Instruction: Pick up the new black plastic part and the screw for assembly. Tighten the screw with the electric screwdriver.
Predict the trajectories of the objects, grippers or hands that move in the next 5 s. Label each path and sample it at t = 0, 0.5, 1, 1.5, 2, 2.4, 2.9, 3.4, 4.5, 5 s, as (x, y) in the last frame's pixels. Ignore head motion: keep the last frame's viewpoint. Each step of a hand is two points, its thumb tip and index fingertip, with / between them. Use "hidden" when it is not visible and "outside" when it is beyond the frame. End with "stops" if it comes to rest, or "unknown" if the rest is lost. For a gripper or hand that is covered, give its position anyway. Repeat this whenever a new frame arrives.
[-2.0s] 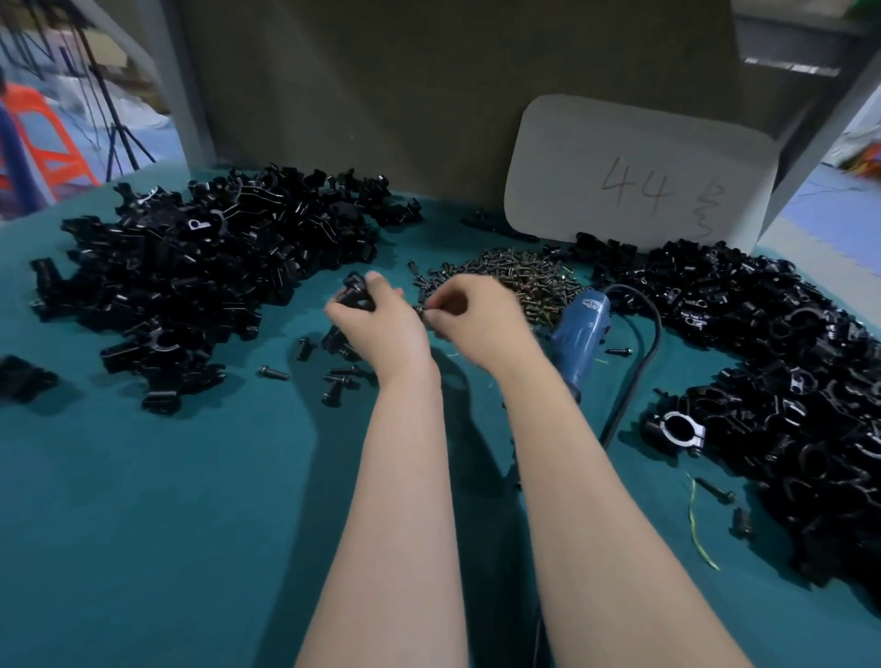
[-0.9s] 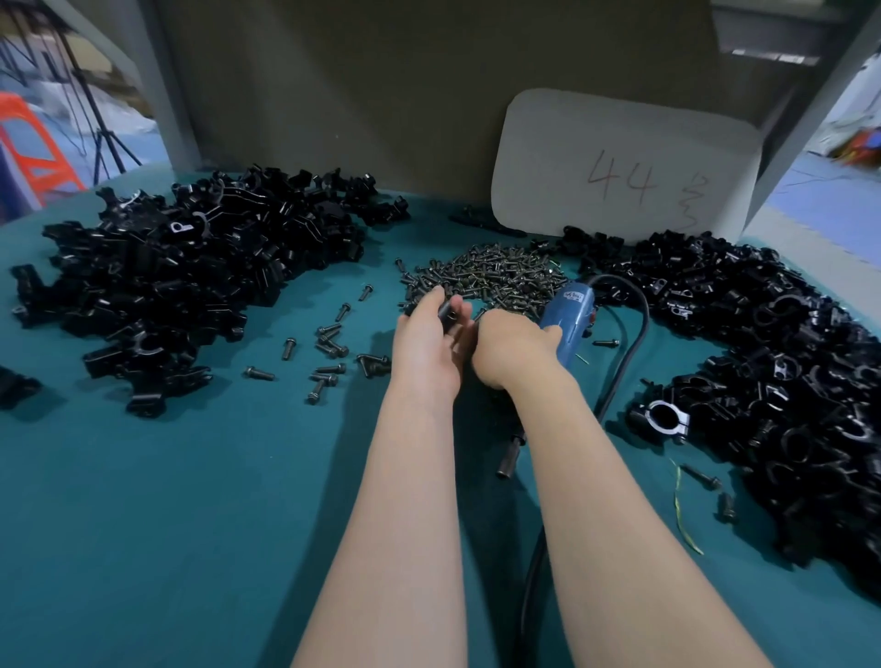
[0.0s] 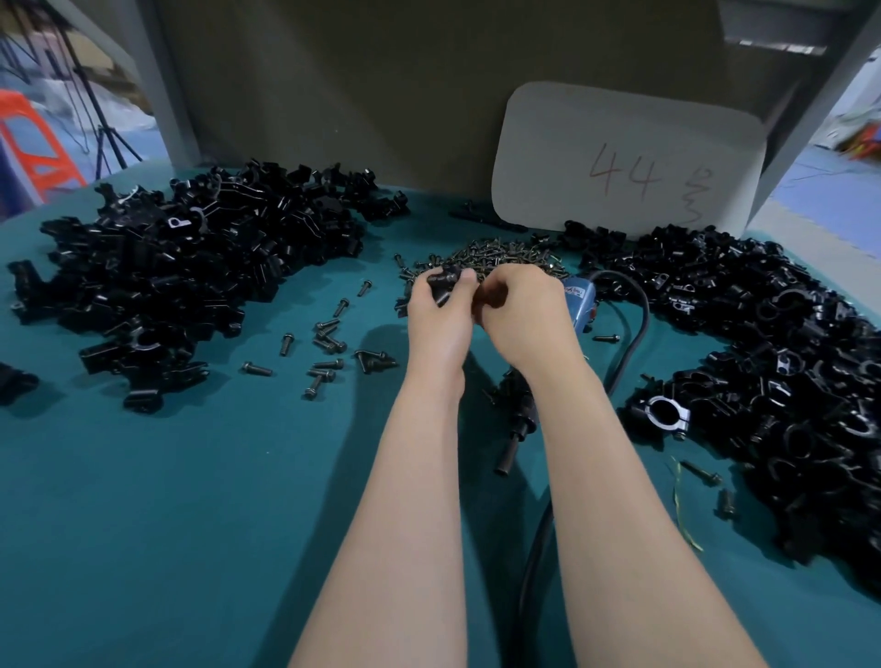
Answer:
black plastic clamp: (443, 284) (438, 282) (442, 284) (434, 281) (434, 298) (420, 295) (413, 298) (413, 298) (423, 300) (425, 301)
blue electric screwdriver: (542, 361) (542, 361) (542, 361) (542, 361) (566, 344) (569, 307) (565, 304) (564, 309) (630, 301) (637, 294)
small metal screw: (476, 293) hidden hidden hidden (445, 293) (431, 293) (426, 297) (425, 297) hidden hidden
left hand: (468, 272)/(466, 274) (459, 266)/(454, 264) (466, 262)/(455, 267) (455, 260)/(449, 274) (434, 276)/(434, 285) (422, 276)/(421, 283) (413, 280)/(414, 288) (414, 281)/(413, 289) (445, 295)/(438, 300) (446, 293)/(434, 298)
right hand: (485, 296)/(478, 300) (474, 275)/(472, 316) (488, 295)/(472, 296) (465, 273)/(472, 317) (548, 308)/(572, 316) (572, 268)/(581, 279) (574, 258)/(562, 273) (557, 270)/(557, 280) (661, 256)/(652, 285) (660, 249)/(658, 277)

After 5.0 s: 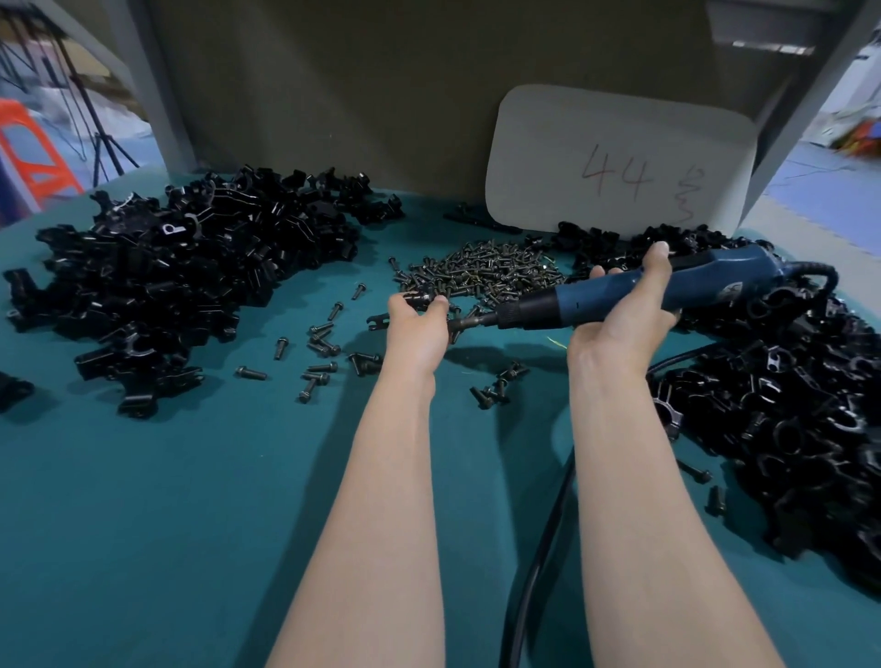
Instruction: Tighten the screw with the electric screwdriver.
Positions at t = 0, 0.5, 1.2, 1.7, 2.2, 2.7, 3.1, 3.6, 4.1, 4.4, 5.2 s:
black plastic clamp: (418, 303) (414, 303) (418, 299) (417, 299) (419, 302) (414, 304) (411, 303) (410, 300) (431, 322) (433, 321) (463, 347)
blue electric screwdriver: (624, 293) (633, 267) (654, 262) (651, 263) (647, 264) (631, 261) (623, 261) (641, 236) (632, 182) (633, 167) (669, 180)
left hand: (439, 295)/(427, 300) (429, 293)/(425, 303) (435, 286)/(433, 296) (435, 286)/(433, 295) (442, 294)/(439, 299) (437, 297)/(431, 303) (432, 296)/(426, 302) (431, 290)/(427, 296) (427, 297)/(420, 299) (431, 296)/(429, 303) (478, 321)/(476, 347)
right hand: (649, 248)/(648, 276) (642, 224)/(657, 244) (657, 226)/(686, 249) unknown

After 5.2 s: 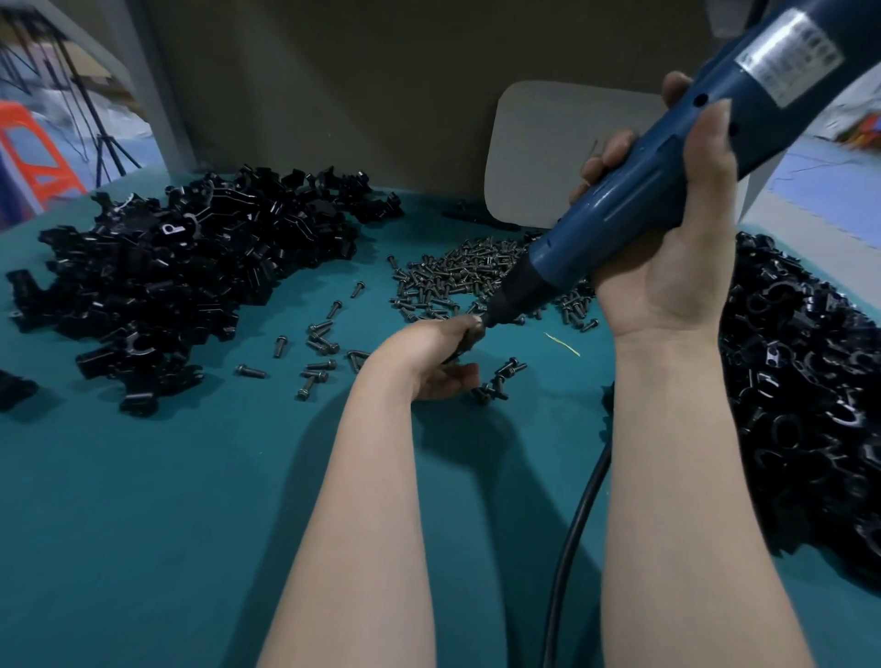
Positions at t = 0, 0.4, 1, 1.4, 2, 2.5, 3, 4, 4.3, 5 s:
black plastic clamp: (461, 344) (454, 345) (407, 301) (405, 304) (404, 305) (405, 306) (407, 305) (401, 307) stops
blue electric screwdriver: (658, 176) (662, 200) (642, 220) (604, 244) (602, 260) (597, 254) (626, 245) (627, 255) (618, 249) (620, 213)
left hand: (475, 319)/(473, 345) (463, 320)/(457, 351) (406, 273)/(410, 288) (406, 277)/(416, 291) (407, 277)/(409, 295) (405, 275)/(413, 296) (418, 284)/(413, 297) (419, 289)/(409, 301) (419, 289)/(416, 303) (414, 286)/(416, 301)
right hand: (697, 112)/(643, 93) (705, 141)/(667, 114) (716, 182)/(666, 175) (659, 184)/(623, 199) (684, 197)/(634, 204) (658, 195)/(634, 202) (680, 183)/(656, 200) (714, 186)/(670, 201) (635, 193)/(640, 209) (615, 168)/(636, 177)

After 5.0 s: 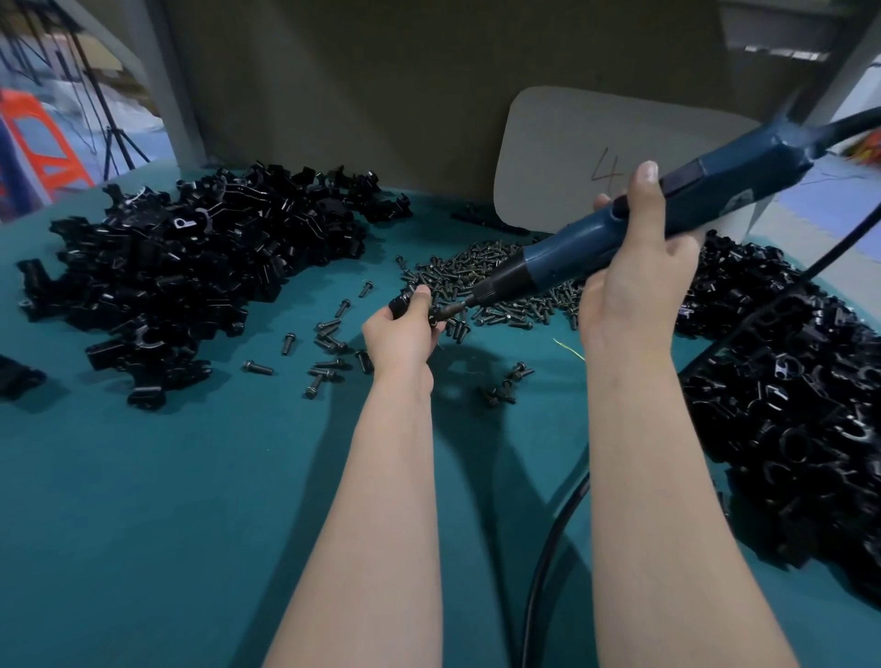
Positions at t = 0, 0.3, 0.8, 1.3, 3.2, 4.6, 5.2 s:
black plastic clamp: (405, 304) (409, 306) (413, 304) (406, 306) (393, 293) (425, 309) (424, 309)
blue electric screwdriver: (635, 220) (637, 205) (639, 197) (633, 231) (636, 229) (599, 285) (599, 296)
left hand: (424, 287)/(426, 303) (428, 287)/(429, 304) (435, 286)/(434, 303) (429, 291)/(426, 306) (398, 275)/(413, 290) (435, 285)/(429, 298) (434, 287)/(426, 300)
right hand: (633, 175)/(651, 185) (619, 165)/(636, 174) (610, 158)/(650, 155) (661, 167)/(681, 191) (686, 179)/(661, 181) (650, 212)/(632, 229) (659, 208)/(631, 231)

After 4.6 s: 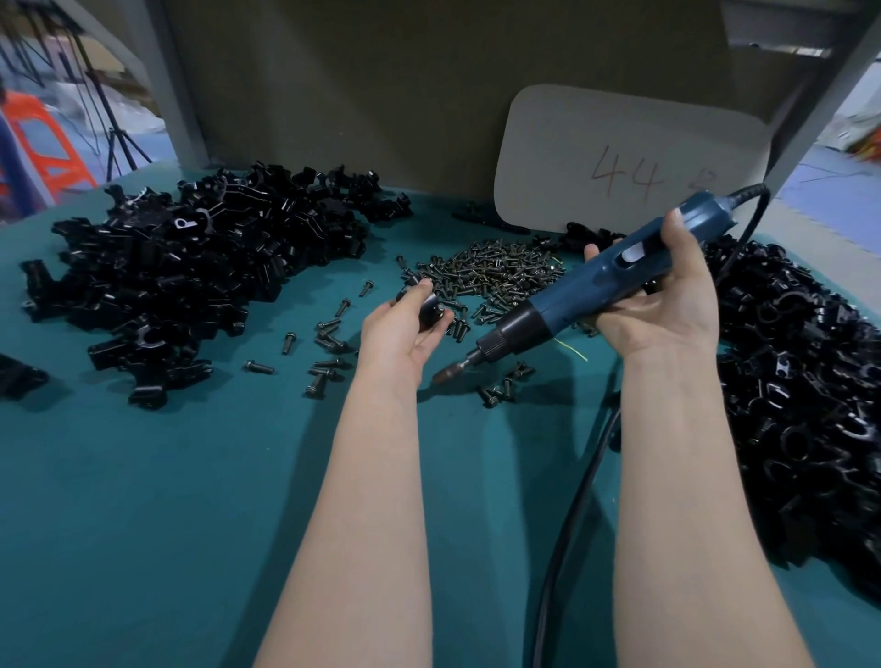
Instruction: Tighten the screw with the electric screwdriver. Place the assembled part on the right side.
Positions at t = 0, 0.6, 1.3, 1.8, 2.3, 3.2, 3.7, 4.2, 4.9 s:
black plastic clamp: (425, 309) (424, 308) (424, 309) (402, 298) (408, 298) (394, 292) (417, 286) (415, 284) (424, 274)
blue electric screwdriver: (599, 284) (599, 295) (600, 297) (624, 282) (625, 267) (641, 256) (551, 335) stops
left hand: (435, 285)/(429, 298) (434, 287)/(427, 299) (429, 286)/(424, 298) (420, 281)/(422, 297) (429, 277)/(429, 295) (412, 272)/(415, 290) (431, 271)/(429, 282) (436, 274)/(437, 281) (444, 267)/(434, 262)
right hand: (650, 211)/(632, 227) (659, 206)/(631, 229) (676, 232)/(635, 257) (664, 228)/(652, 246) (655, 218)/(650, 243) (680, 202)/(671, 239) (537, 297)/(625, 296) (451, 278)/(451, 293) (453, 287)/(451, 298)

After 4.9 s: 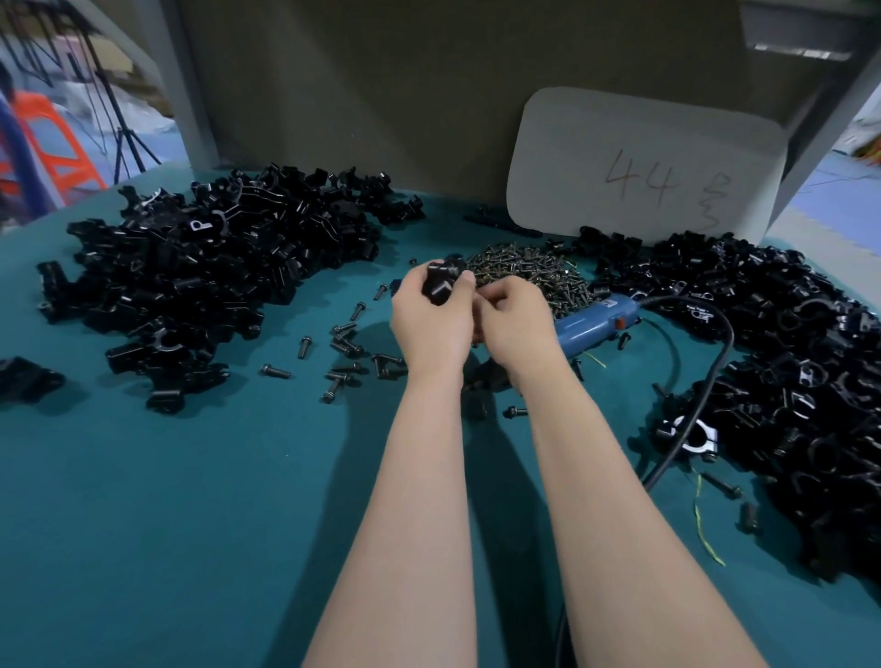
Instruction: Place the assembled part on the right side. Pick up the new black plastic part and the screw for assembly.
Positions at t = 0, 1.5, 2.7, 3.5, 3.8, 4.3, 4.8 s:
black plastic clamp: (442, 278) (450, 272) (439, 261) (421, 289) (428, 302) stops
blue electric screwdriver: (564, 337) (564, 337) (557, 342) (623, 300) (622, 298) (643, 310) (637, 303)
small metal screw: hidden hidden (454, 262) (434, 292) (444, 310) (457, 313) hidden
left hand: (463, 271)/(451, 266) (476, 262)/(465, 257) (443, 237)/(454, 248) (420, 247)/(428, 258) (432, 259)/(436, 277) (453, 287)/(447, 290) (451, 284)/(443, 282)
right hand: (471, 291)/(468, 302) (484, 291)/(483, 293) (524, 312)/(608, 310) (654, 264)/(630, 271) (652, 234)/(623, 261) (670, 254)/(655, 275) (669, 241)/(648, 267)

